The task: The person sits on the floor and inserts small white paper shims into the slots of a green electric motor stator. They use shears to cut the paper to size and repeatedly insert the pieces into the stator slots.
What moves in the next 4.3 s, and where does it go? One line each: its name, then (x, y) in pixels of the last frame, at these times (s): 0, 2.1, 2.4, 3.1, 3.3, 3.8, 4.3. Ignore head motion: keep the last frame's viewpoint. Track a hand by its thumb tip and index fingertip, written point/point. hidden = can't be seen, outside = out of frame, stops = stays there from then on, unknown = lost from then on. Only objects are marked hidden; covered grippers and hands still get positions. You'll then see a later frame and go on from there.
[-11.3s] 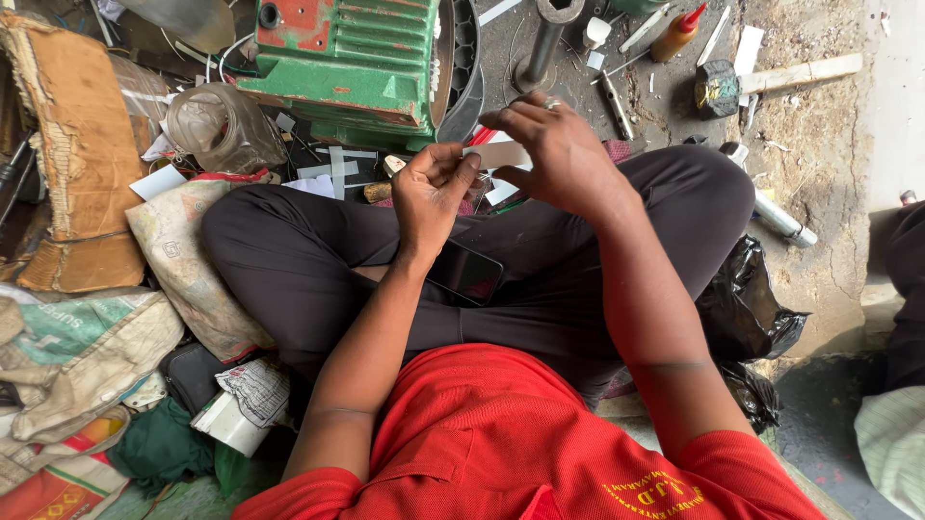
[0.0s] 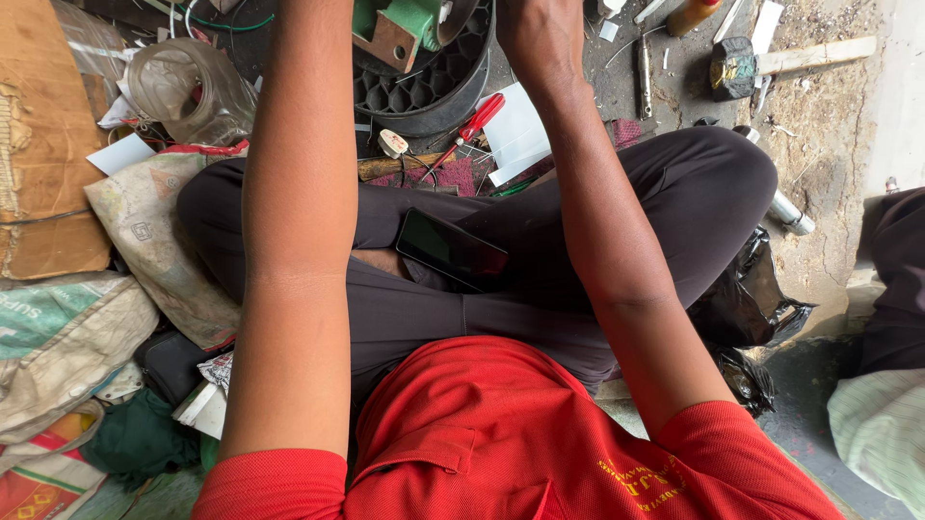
white insulation paper strip: hidden hidden hidden (466, 13) (460, 17) (445, 27) (447, 35)

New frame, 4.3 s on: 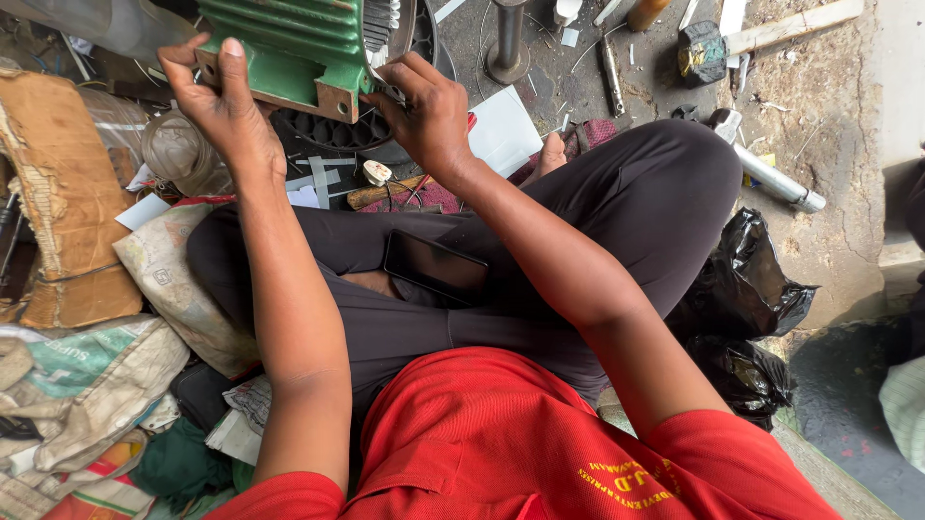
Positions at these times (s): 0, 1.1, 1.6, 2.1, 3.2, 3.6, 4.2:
green electric motor stator: (301, 46) (281, 89) (279, 96) (276, 111) (283, 134) stops
white insulation paper strip: (379, 75) (405, 97) (384, 120) (379, 127) hidden hidden (379, 134)
left hand: (229, 45)/(208, 45) (341, 189)/(260, 136) (340, 195)/(259, 141) (341, 197)/(262, 146) (345, 204)/(268, 156) stops
right hand: (366, 93)/(378, 73) (403, 124)/(421, 103) (389, 133)/(387, 112) (380, 132)/(382, 121) (387, 149)/(388, 139) (386, 146)/(386, 137) (390, 142)/(391, 138)

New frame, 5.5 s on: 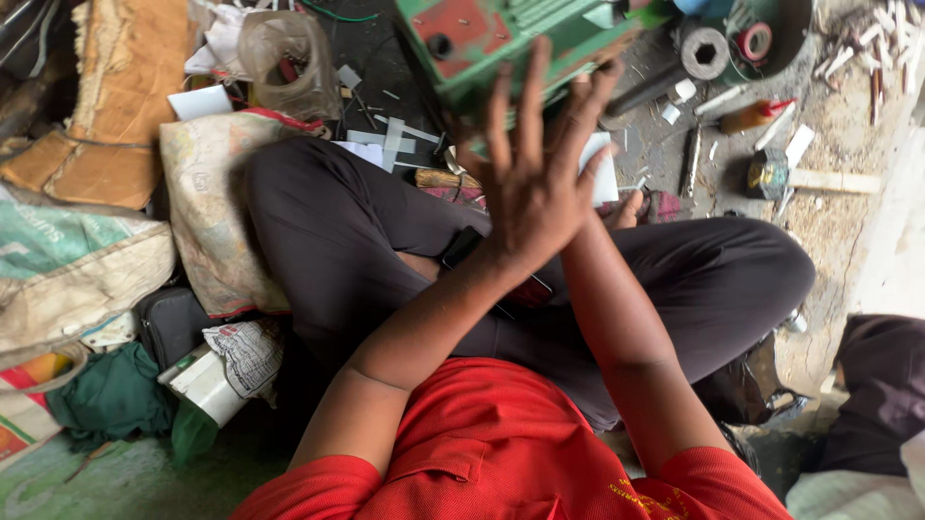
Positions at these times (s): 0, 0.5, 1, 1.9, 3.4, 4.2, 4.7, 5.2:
green electric motor stator: (517, 51) (562, 43) (546, 44) (591, 24) (564, 31) (565, 30) (596, 40) (596, 40)
white insulation paper strip: hidden hidden hidden hidden hidden hidden (618, 171) (584, 205)
left hand: (615, 142)/(601, 87) (486, 143)/(448, 123) (425, 65)/(416, 54) (526, 94)/(521, 65) (474, 48)/outside (479, 70)/outside (612, 194)/(610, 141) (607, 177)/(606, 157)
right hand: (567, 97)/(590, 66) (630, 23)/outside (608, 55)/(649, 2) (646, 52)/outside (562, 129)/(569, 114) (545, 110)/(549, 114) (638, 184)/(646, 172) (619, 174)/(630, 164)

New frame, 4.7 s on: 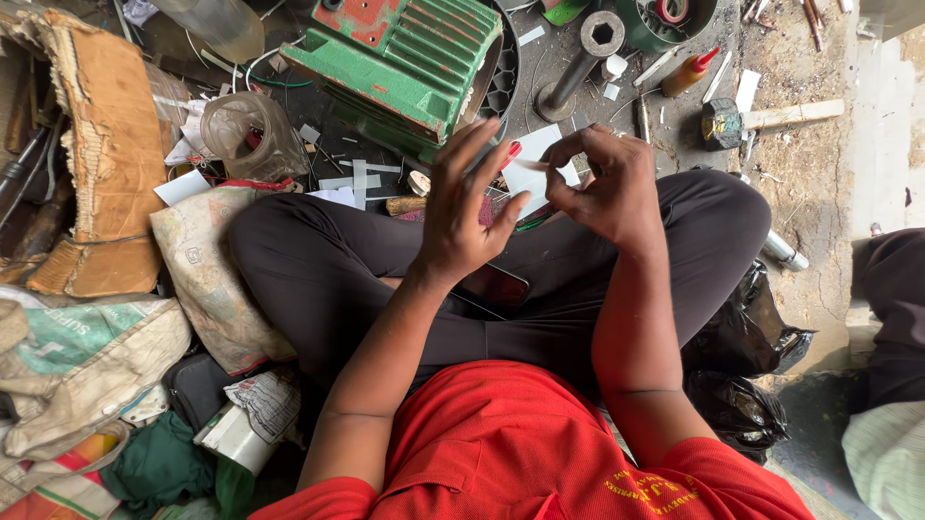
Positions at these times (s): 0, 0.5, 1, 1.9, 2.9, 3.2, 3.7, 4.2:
white insulation paper strip: (532, 168) (505, 207) (510, 210) (522, 212) (531, 206) (535, 215) (526, 207) (527, 206)
left hand: (522, 191)/(493, 147) (515, 177)/(512, 159) (510, 178)/(508, 162) (514, 181)/(510, 167) (519, 184)/(517, 169) (524, 188)/(521, 177) (520, 187)/(519, 179) (506, 188)/(507, 180)
right hand: (555, 174)/(556, 162) (530, 170)/(535, 160) (525, 178)/(527, 165) (528, 178)/(530, 168) (532, 179)/(536, 173) (533, 182)/(537, 177) (528, 183)/(539, 177) (556, 169)/(565, 163)

